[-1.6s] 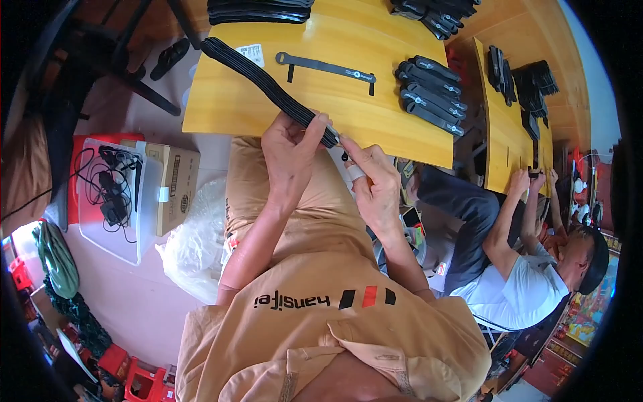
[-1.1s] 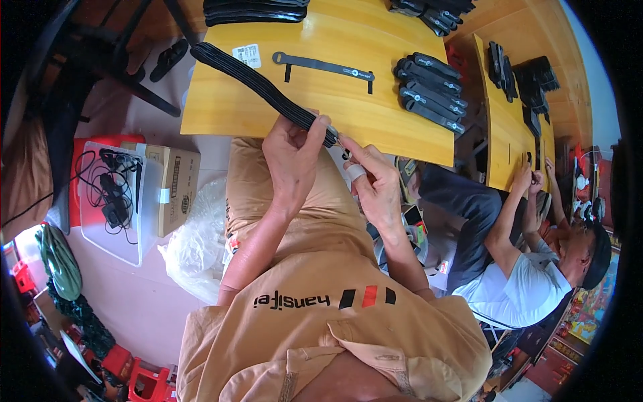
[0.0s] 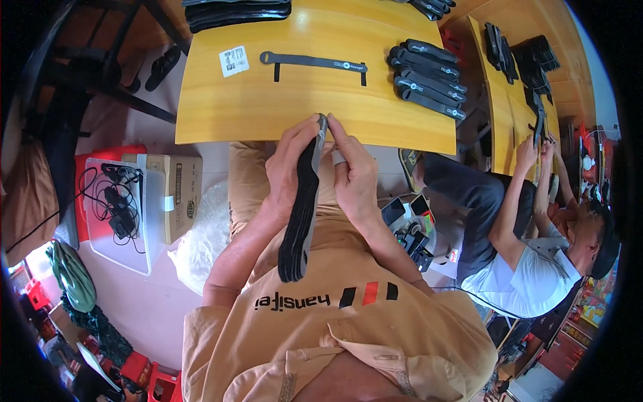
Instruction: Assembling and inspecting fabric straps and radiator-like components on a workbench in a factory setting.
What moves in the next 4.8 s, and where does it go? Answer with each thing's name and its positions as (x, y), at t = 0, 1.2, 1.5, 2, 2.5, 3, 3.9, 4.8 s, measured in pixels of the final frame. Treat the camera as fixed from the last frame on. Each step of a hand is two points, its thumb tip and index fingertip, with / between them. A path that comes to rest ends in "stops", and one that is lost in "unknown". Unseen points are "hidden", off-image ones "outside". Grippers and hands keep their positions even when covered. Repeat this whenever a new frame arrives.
stack of dark gray straps: (306, 191) (280, 194) (242, 149) (273, 114) (276, 117) (284, 124) (294, 124) (320, 142)
orange-handled pick tool: hidden (331, 153) hidden hidden hidden hidden (357, 193) hidden
left hand: (320, 150)/(316, 125) (315, 153)/(309, 129) (309, 148)/(301, 132) (294, 127)/(307, 132) (301, 131)/(314, 135) (306, 137)/(314, 146) (324, 160)/(326, 174) (330, 181)/(331, 200)
right hand: (344, 157)/(335, 115) (334, 163)/(324, 129) (339, 167)/(330, 129) (350, 171)/(333, 138) (349, 172)/(328, 140) (349, 173)/(328, 143) (346, 169)/(327, 152) (341, 186)/(340, 192)

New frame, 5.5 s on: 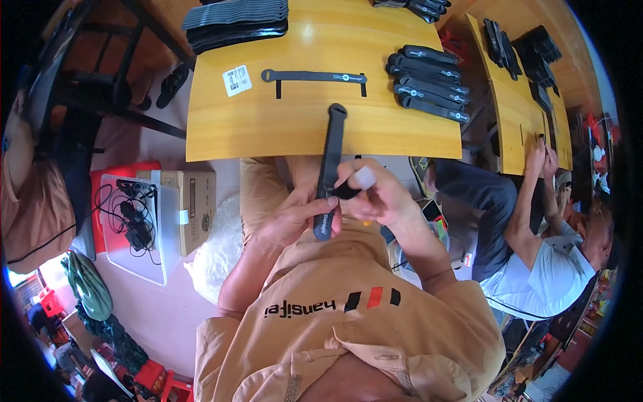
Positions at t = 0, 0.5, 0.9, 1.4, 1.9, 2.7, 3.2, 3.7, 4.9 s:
stack of dark gray straps: (330, 169) (297, 226) (209, 127) (213, 113) stops
dark gray logo strap: (345, 191) (539, 73) (419, 92) (379, 103) (292, 134) (316, 93) (317, 81) stops
orange-handled pick tool: (364, 216) (530, 115) (493, 130) (474, 141) (392, 154) (392, 102) (380, 87) stops
left hand: (334, 200)/(342, 196) (273, 260)/(281, 261) (208, 143)/(216, 139) (218, 137)/(197, 126) (321, 136)/(336, 137) (266, 95)/(266, 89) (267, 81)/(264, 79) stops
right hand: (358, 172)/(353, 185) (551, 91)/(548, 106) (478, 121)/(479, 122) (437, 128)/(439, 120) (369, 153)/(365, 142) (373, 97)/(376, 100) (371, 89)/(375, 92) stops

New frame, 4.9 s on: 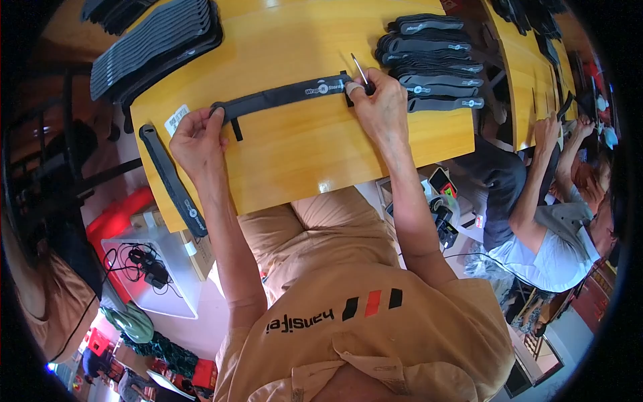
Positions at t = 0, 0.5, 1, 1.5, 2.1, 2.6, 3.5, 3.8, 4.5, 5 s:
stack of dark gray straps: (171, 181) (171, 181) (171, 181) (171, 181) (171, 181) (171, 181) (171, 181) (172, 173) (243, 198) (222, 228)
orange-handled pick tool: (366, 81) (365, 78) (362, 76) (359, 73) (365, 67) (364, 71) (348, 92) (352, 92) hidden hidden
left hand: (220, 109)/(215, 111) (220, 107)/(216, 110) (219, 108)/(203, 109) (216, 107)/(202, 105) (308, 107)/(296, 77) (341, 121)/(317, 79) (266, 129)/(210, 117) (190, 182)/(164, 186) (250, 199)/(264, 184) (256, 224)/(261, 207)
right hand: (354, 83)/(359, 89) (354, 82)/(360, 86) (351, 81)/(361, 81) (353, 79)/(360, 77) (361, 76)/(361, 70) (359, 81)/(355, 68) (351, 93)/(347, 69) (353, 92)/(350, 66) (288, 230)/(283, 212) (330, 239)/(298, 218)

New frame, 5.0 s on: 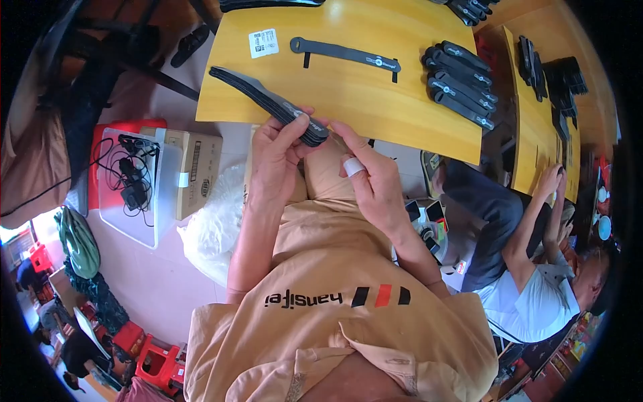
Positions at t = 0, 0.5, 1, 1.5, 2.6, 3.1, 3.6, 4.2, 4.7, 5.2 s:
stack of dark gray straps: (271, 104) (254, 104) (242, 110) (282, 194) (247, 104) (273, 100) (282, 100) (267, 109) (300, 131) (322, 150)
orange-handled pick tool: hidden (343, 157) (341, 157) (337, 179) (340, 143) (345, 155) (351, 167) (315, 154) (338, 187) (360, 221)
left hand: (301, 116)/(308, 111) (309, 123)/(307, 107) (318, 129)/(310, 107) (328, 134)/(324, 116) (307, 120)/(305, 107) (294, 118)/(304, 117) (296, 120)/(307, 123) (292, 140)/(298, 125) (307, 182)/(314, 170) (330, 200)/(338, 184)
right hand: (355, 160)/(340, 122) (355, 173)/(338, 125) (350, 169)/(337, 123) (336, 151)/(338, 116) (349, 148)/(331, 116) (341, 148)/(318, 122) (335, 152)/(313, 128) (316, 159)/(296, 142) (317, 190)/(311, 188) (336, 188)/(338, 204)

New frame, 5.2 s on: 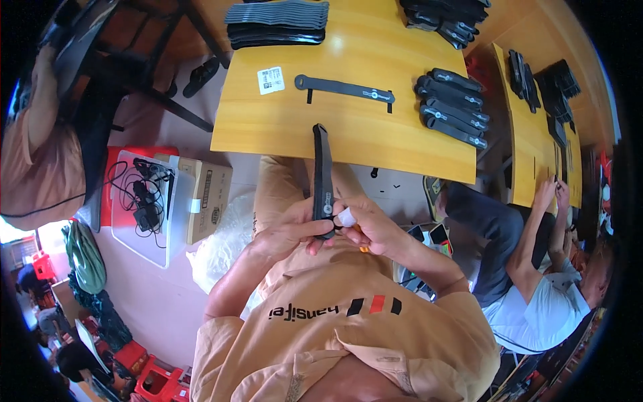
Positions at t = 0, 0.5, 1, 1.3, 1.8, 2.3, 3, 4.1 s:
stack of dark gray straps: (323, 179) (371, 202) (281, 208) (233, 130) (235, 117) (235, 109) stops
dark gray logo strap: hidden (394, 198) (561, 134) (492, 139) (451, 127) (403, 172) (351, 170) (346, 102)
orange-handled pick tool: (360, 241) (413, 230) (543, 180) (555, 179) (501, 179) (474, 188) (418, 170) (408, 113)
left hand: (331, 223)/(339, 209) (335, 236)/(352, 232) (258, 246)/(273, 243) (234, 152)/(246, 151) (249, 138)/(239, 133) (256, 140)/(246, 132) (346, 176)/(342, 173) (293, 94)/(292, 92)
right hand: (337, 213)/(339, 227) (429, 175)/(420, 181) (575, 165)/(567, 177) (551, 182)/(543, 187) (484, 170)/(490, 168) (452, 181)/(454, 176) (394, 172)/(392, 168) (394, 110)/(394, 109)

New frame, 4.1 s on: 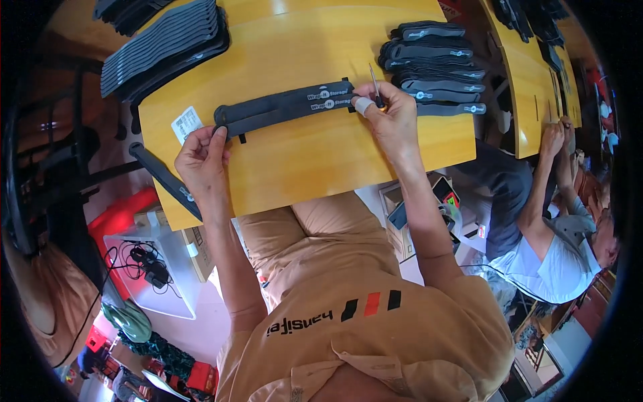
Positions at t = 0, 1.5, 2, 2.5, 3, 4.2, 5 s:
orange-handled pick tool: (378, 96) (372, 96) (373, 91) (375, 90) (372, 91) (370, 93) (365, 84)
left hand: (221, 130)/(219, 128) (223, 125)/(219, 126) (223, 123)/(219, 126) (225, 121)/(221, 125) (224, 120)/(219, 128) (224, 121)/(217, 125) (221, 114)/(204, 113)

